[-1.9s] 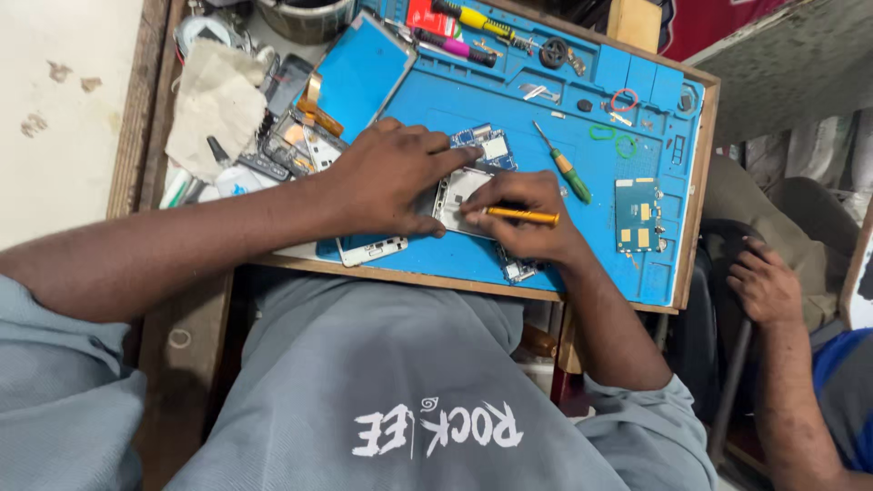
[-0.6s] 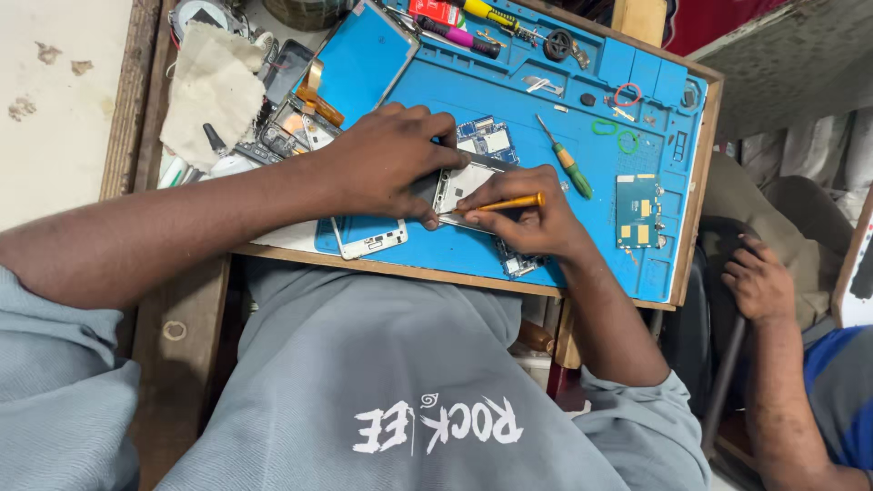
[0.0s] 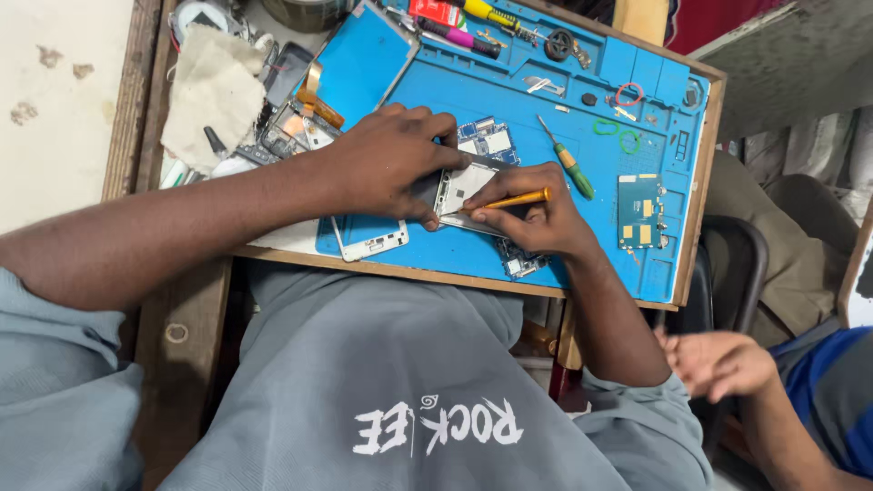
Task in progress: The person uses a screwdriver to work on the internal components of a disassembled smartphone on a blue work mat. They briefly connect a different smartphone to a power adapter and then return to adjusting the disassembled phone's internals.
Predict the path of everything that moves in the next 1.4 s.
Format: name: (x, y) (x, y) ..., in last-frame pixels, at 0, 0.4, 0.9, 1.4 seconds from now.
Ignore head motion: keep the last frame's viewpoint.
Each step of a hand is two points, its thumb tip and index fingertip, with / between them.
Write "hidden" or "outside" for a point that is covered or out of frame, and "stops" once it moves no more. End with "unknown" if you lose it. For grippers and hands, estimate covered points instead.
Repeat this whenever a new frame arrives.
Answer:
orange-gold screwdriver: (510, 200) (510, 204) (522, 222) (522, 221)
disassembled silver phone body: (465, 195) (466, 194) (435, 209) (427, 212)
left hand: (433, 234)/(462, 165) (437, 232)/(475, 164) (416, 217)/(438, 159) (408, 222)/(431, 165)
right hand: (479, 216)/(475, 205) (483, 222)/(482, 209) (498, 243)/(492, 231) (499, 242)/(492, 226)

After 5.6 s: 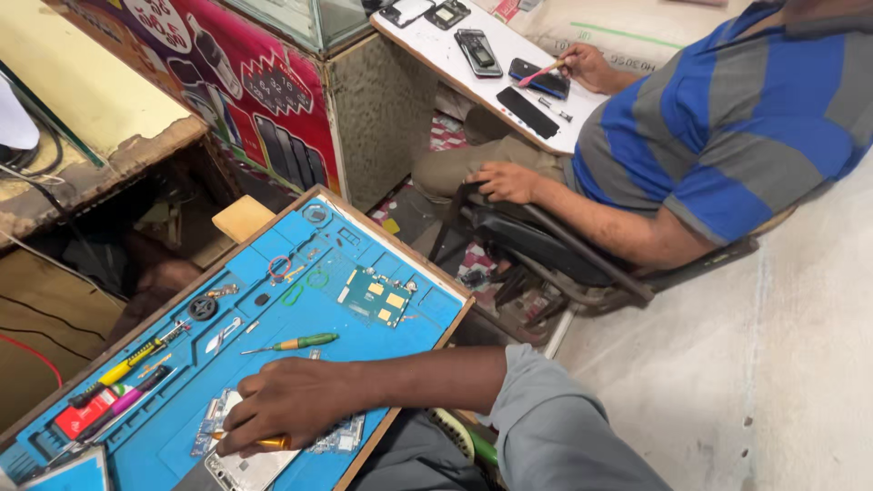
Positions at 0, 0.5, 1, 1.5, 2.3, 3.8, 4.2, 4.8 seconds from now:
orange-gold screwdriver: (262, 442) (249, 463) (226, 434) (198, 440) (187, 446) (213, 408) (198, 437) (186, 466)
right hand: (250, 458)/(223, 458) (242, 478)/(207, 481) (241, 430)/(216, 428) (229, 434)/(203, 433) (239, 416)/(195, 418) (253, 404)/(207, 410) (249, 405)/(193, 421) outside

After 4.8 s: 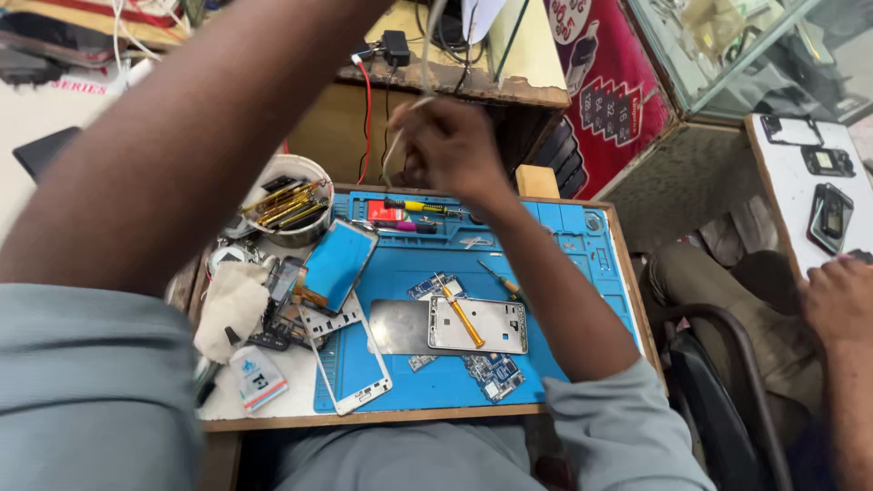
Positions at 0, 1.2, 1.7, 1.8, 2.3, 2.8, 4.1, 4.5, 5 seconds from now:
black smartphone: (46, 153) (46, 153) (46, 153) (46, 153) (46, 153) (46, 153) (226, 37) (303, 66) (303, 62)
white charging cable: (409, 109) (560, 192) (369, 142) (360, 126) (300, 20) (407, 114) (415, 155) (392, 154) (388, 153)
left hand: outside/(404, 31) (466, 189)/(458, 212) outside/(201, 15) unknown
right hand: (408, 113)/(401, 115) (674, 95)/(653, 83) (500, 152)/(491, 135) (483, 168)/(473, 143) (361, 109)/(339, 64) (493, 81)/(472, 60) (400, 183)/(392, 162) (373, 161)/(367, 144) (381, 154)/(385, 136)

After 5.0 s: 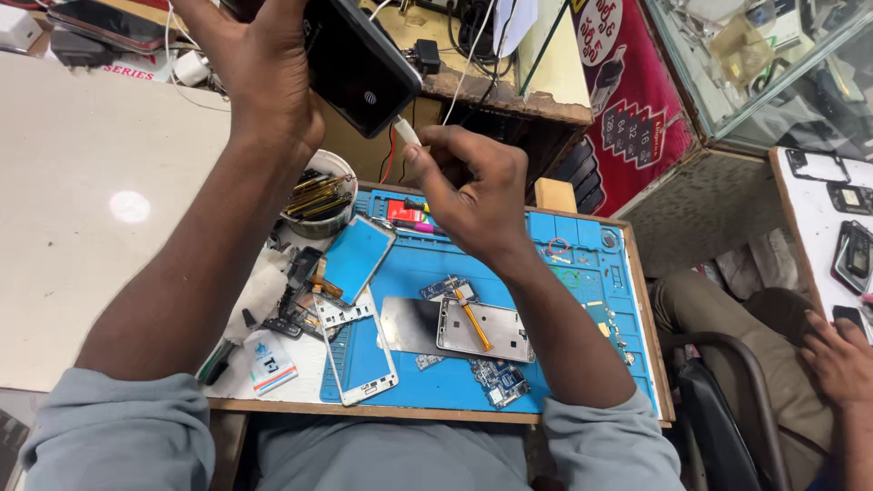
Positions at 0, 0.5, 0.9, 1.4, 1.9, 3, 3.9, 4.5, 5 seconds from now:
black smartphone: (352, 61) (380, 66) (390, 63) (179, 65) (101, 66) outside (42, 127) (68, 117) (113, 135)
white charging cable: (420, 150) (449, 157) (463, 151) (417, 162) (311, 186) (170, 207) (185, 163) (206, 137) (206, 137)
right hand: (414, 149)/(419, 134) (424, 137)/(431, 131) (431, 128)/(440, 122) (384, 151)/(423, 73) (465, 231)/(482, 174) (504, 282)/(509, 245) (511, 299)/(515, 267) (533, 309)/(535, 284) (526, 312)/(531, 293)

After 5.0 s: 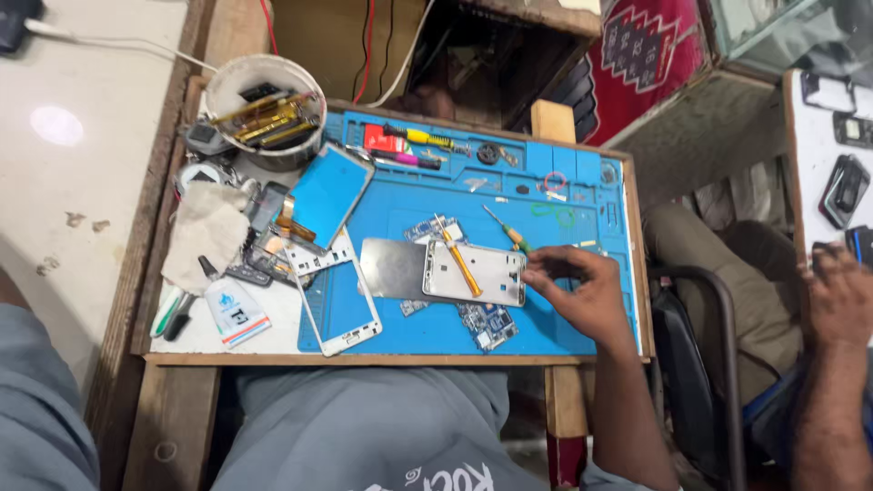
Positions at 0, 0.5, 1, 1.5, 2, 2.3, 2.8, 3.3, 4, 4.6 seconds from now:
orange-gold screwdriver: (462, 267) (462, 267) (484, 271) (505, 242) (485, 276) (479, 271) (478, 264) (481, 263) (479, 255) (473, 254)
disassembled silver phone body: (473, 274) (473, 274) (448, 273) (454, 271) (444, 281) (439, 279) (439, 273) stops
thin metal sheet: (393, 269) (393, 269) (398, 272) (399, 279) (446, 245) (439, 243) (431, 233) stops
right hand: (524, 271)/(530, 252) (489, 275)/(461, 251) (461, 264)/(468, 252) (498, 240)/(480, 228) (467, 277)/(464, 262) (462, 273)/(461, 258) (461, 266)/(461, 255) (461, 261)/(461, 254) (452, 256)/(454, 251) (448, 253)/(450, 248)

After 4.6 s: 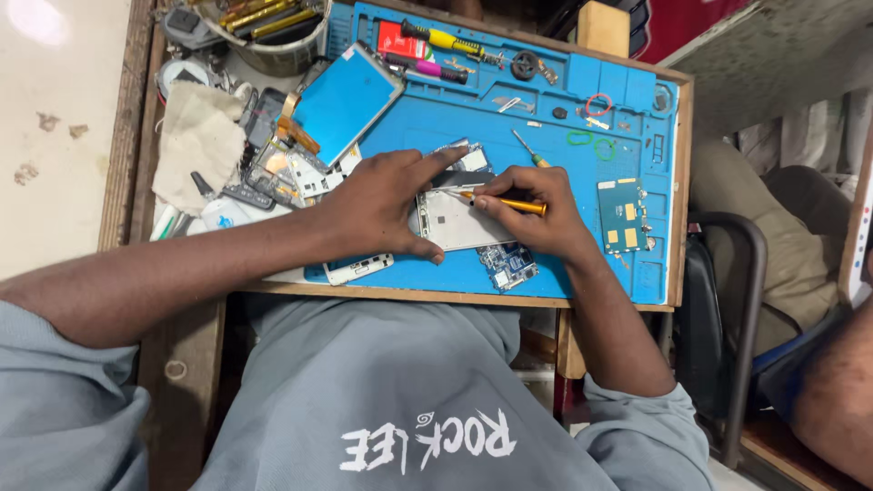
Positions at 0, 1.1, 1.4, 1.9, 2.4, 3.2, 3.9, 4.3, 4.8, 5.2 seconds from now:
left hand: (438, 267)/(463, 142) (439, 264)/(460, 145) (438, 262)/(461, 145) (439, 262)/(461, 145) (437, 263)/(461, 145) (439, 263)/(459, 147) (441, 262)/(464, 140) (440, 263)/(460, 142) (441, 262)/(459, 140) (433, 264)/(418, 184)

